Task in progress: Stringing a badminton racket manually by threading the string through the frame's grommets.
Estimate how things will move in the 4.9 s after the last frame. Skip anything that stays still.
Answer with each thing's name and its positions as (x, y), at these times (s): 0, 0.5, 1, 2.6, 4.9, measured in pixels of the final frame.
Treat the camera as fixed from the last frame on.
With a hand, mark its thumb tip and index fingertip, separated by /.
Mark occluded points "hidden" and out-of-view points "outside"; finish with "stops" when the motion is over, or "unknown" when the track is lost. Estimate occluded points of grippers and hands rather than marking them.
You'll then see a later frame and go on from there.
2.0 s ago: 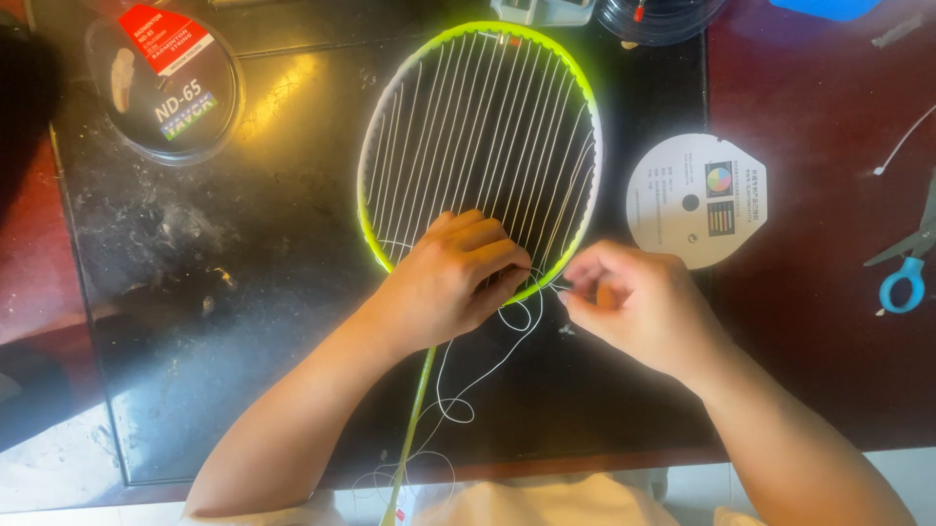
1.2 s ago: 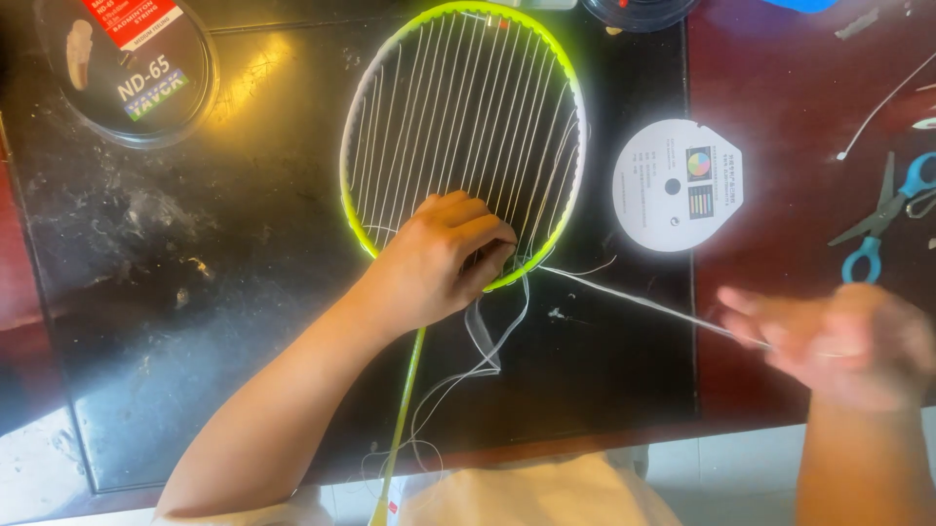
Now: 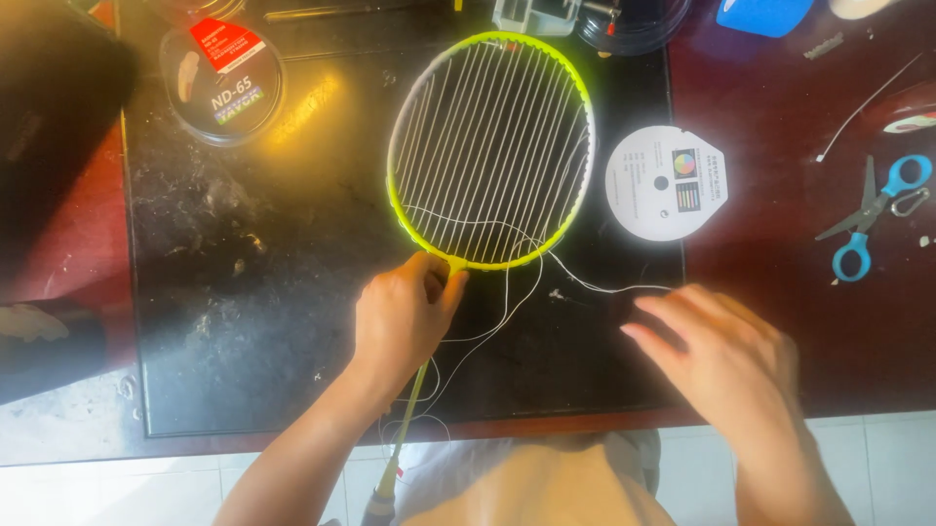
neon yellow and white badminton racket: (490, 161) (435, 111) (419, 103) (440, 116) (426, 103)
loose white racket string: (600, 288) (662, 284) hidden hidden (659, 359)
left hand: (463, 278)/(441, 279) (436, 273)/(436, 270) (430, 262)/(427, 275) (447, 276)/(448, 285) (436, 269)/(440, 269)
right hand: (634, 328)/(653, 306) (848, 371)/(844, 360) unknown

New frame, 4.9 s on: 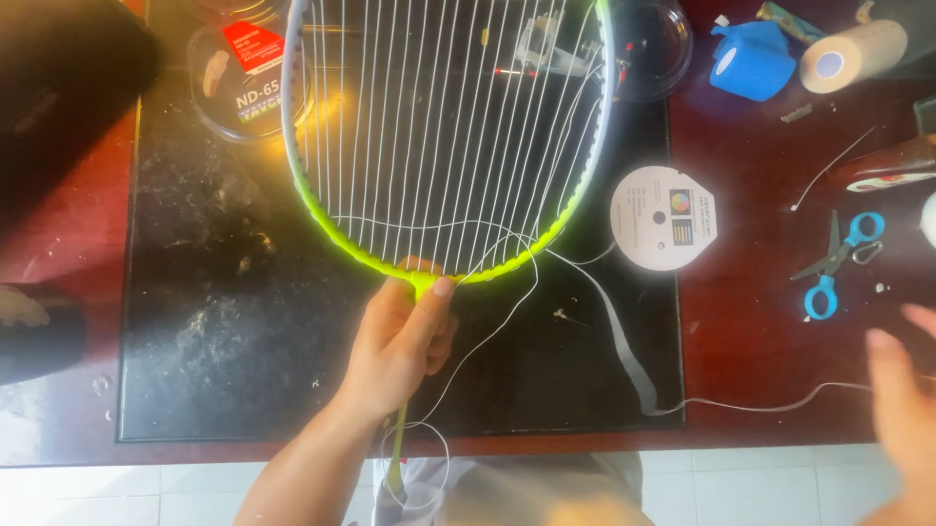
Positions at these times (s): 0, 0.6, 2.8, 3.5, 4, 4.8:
neon yellow and white badminton racket: (443, 129) (449, 126) (473, 145) (471, 153) (471, 144) (448, 146)
loose white racket string: (643, 387) (689, 264) (589, 324) (610, 312) (622, 305) (679, 328)
left hand: (440, 287)/(443, 288) (441, 293)/(444, 291) (472, 306)/(473, 297) (471, 311)/(470, 300) (472, 311)/(473, 300) (458, 313)/(461, 299)
right hand: (852, 347)/(862, 341) (819, 286)/(818, 295) (615, 352)/(604, 312) unknown

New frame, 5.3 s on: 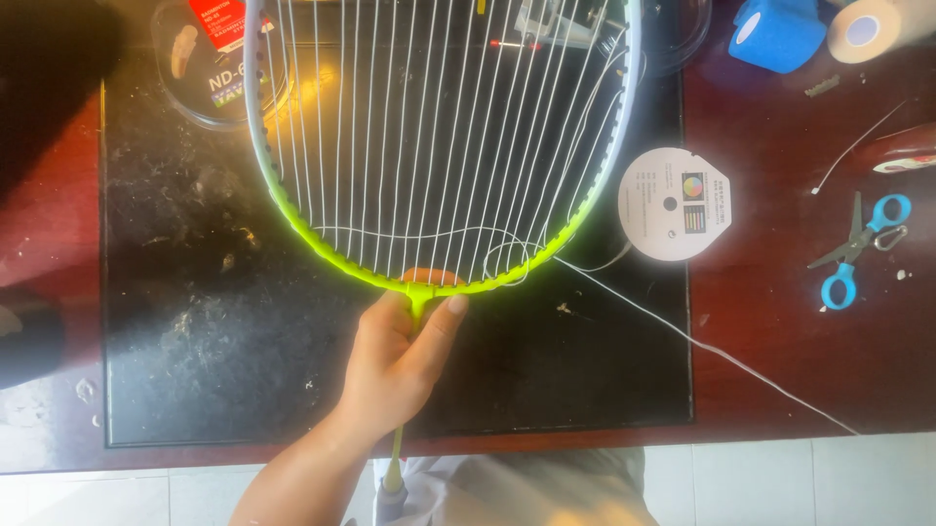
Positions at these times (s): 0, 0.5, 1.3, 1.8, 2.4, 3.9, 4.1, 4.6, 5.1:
neon yellow and white badminton racket: (439, 120) (447, 120) (456, 132) (449, 133) (457, 132) (460, 133) (460, 133) (467, 134) (472, 135)
loose white racket string: hidden hidden (601, 334) (593, 344) (570, 278) (565, 281) (565, 279) (566, 281) (572, 282)
left hand: (454, 304)/(460, 290) (460, 305)/(464, 289) (464, 315)/(468, 305) (460, 310)/(465, 298) (464, 311)/(470, 300) (468, 310)/(470, 298) (468, 311)/(470, 300) (468, 313)/(472, 301) (470, 314)/(478, 303)

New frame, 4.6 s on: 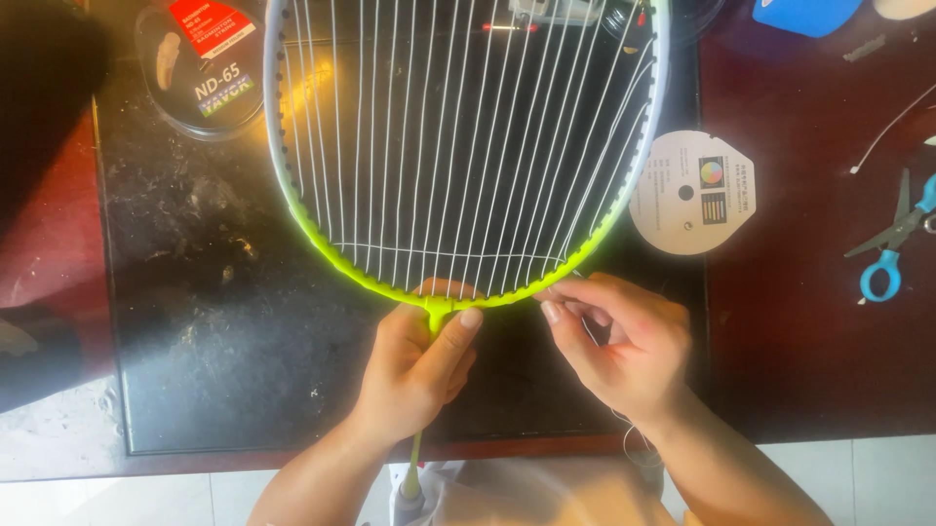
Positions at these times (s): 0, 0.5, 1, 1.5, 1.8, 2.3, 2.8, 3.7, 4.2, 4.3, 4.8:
neon yellow and white badminton racket: (462, 131) (468, 132) (494, 137) (525, 151) (533, 156) (538, 156) (499, 149) (492, 147) (500, 148) stops
loose white racket string: (570, 283) (577, 283) (620, 323) (620, 345) (615, 350) (626, 349) (613, 327) (613, 329) (614, 333) (617, 335) (610, 328)
left hand: (469, 318)/(474, 305) (471, 319)/(480, 307) (470, 329)/(479, 318) (475, 343)/(484, 332) (473, 347)/(483, 337) (475, 350)/(487, 340) (471, 334)/(483, 327) (456, 308)/(468, 345) (464, 305)/(470, 341) (466, 310)/(472, 345) (467, 316)/(473, 351)
right hand: (552, 300)/(554, 283) (561, 304)/(594, 297) (716, 241)/(724, 229) (568, 293)/(547, 300) (557, 295)/(544, 297) (552, 265)/(549, 265) (580, 262)/(550, 209) (591, 255)/(579, 266) (565, 223)/(575, 244) (558, 231)/(570, 249) (558, 231)/(563, 250)

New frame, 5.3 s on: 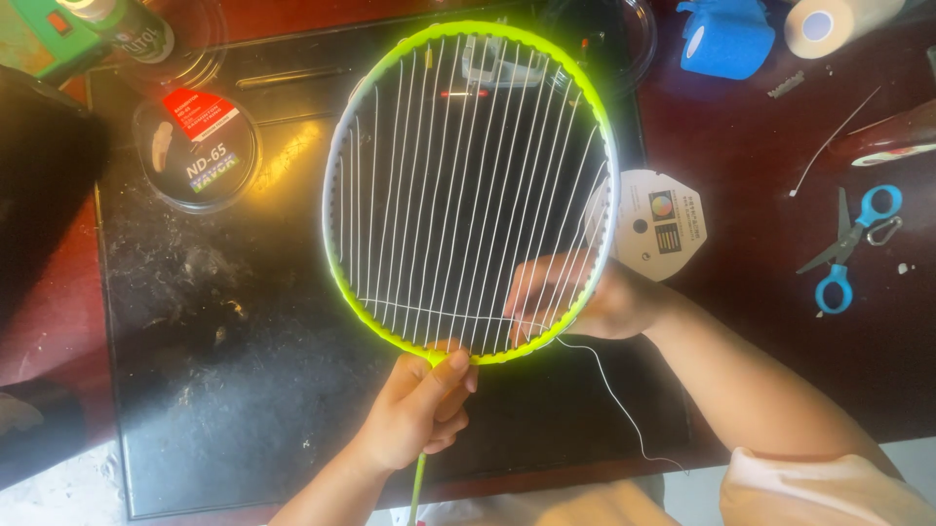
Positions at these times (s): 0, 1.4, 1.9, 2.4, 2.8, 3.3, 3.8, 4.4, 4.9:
neon yellow and white badminton racket: (467, 202) (485, 214) (476, 215) (477, 216) (472, 223) (484, 229) (502, 230) (456, 209) (457, 208)
loose white racket string: (594, 354) (589, 357) (582, 360) (586, 372) (585, 370) (590, 389) (585, 384) (547, 339) (549, 343)
left hand: (454, 354)/(462, 388) (466, 365)/(468, 396) (455, 354)/(463, 390) (453, 356)/(456, 395) (447, 346)/(430, 394) (451, 350)/(422, 395) (460, 362)/(428, 399) (442, 350)/(420, 402) (434, 347)/(419, 396)
right hand: (537, 329)/(533, 312) (515, 296)/(520, 309) (529, 319)/(523, 316) (545, 335)/(550, 344) (561, 301)/(549, 300) (569, 296)/(560, 302) (545, 320)/(548, 333) (564, 345)/(549, 344) (569, 346)/(558, 336)

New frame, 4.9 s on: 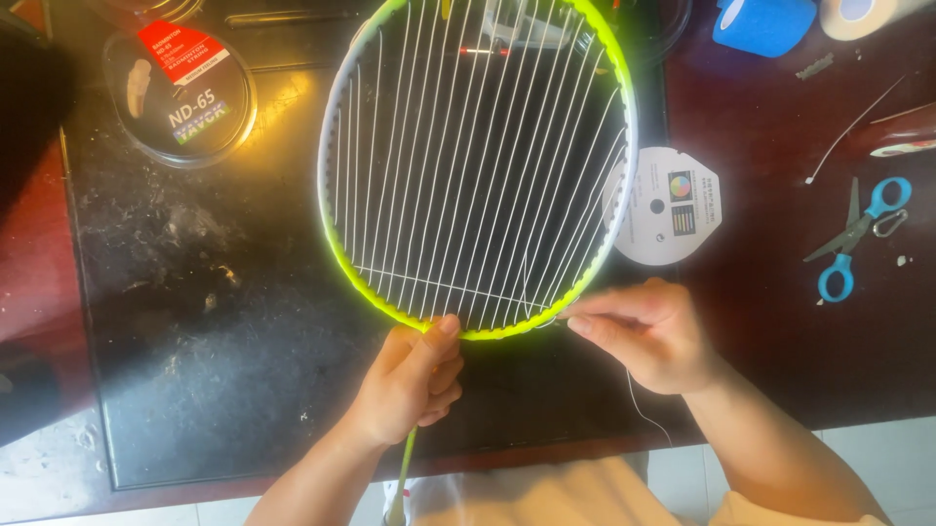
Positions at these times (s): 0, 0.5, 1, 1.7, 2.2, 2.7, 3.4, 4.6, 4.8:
neon yellow and white badminton racket: (475, 172) (458, 171) (457, 176) (461, 178) (459, 176) (453, 170) (452, 169) (480, 163) (472, 159)
loose white racket string: (563, 321) (570, 302) (579, 299) (605, 324) (595, 322) (579, 298) (593, 314) stops
left hand: (443, 320)/(425, 370) (443, 323)/(429, 371) (439, 324)/(425, 370) (443, 325)/(428, 371) (445, 324)/(430, 369) (442, 317)/(434, 362) (441, 317)/(430, 366) (419, 347)/(458, 320) (467, 247)/(492, 222)
right hand: (585, 326)/(573, 316) (574, 299)/(555, 278) (590, 254)/(578, 247) (635, 181)/(625, 181) (630, 202)/(632, 200) (537, 321)/(532, 317) (528, 327)/(522, 320) (524, 325)/(511, 312) (521, 320)/(507, 310)

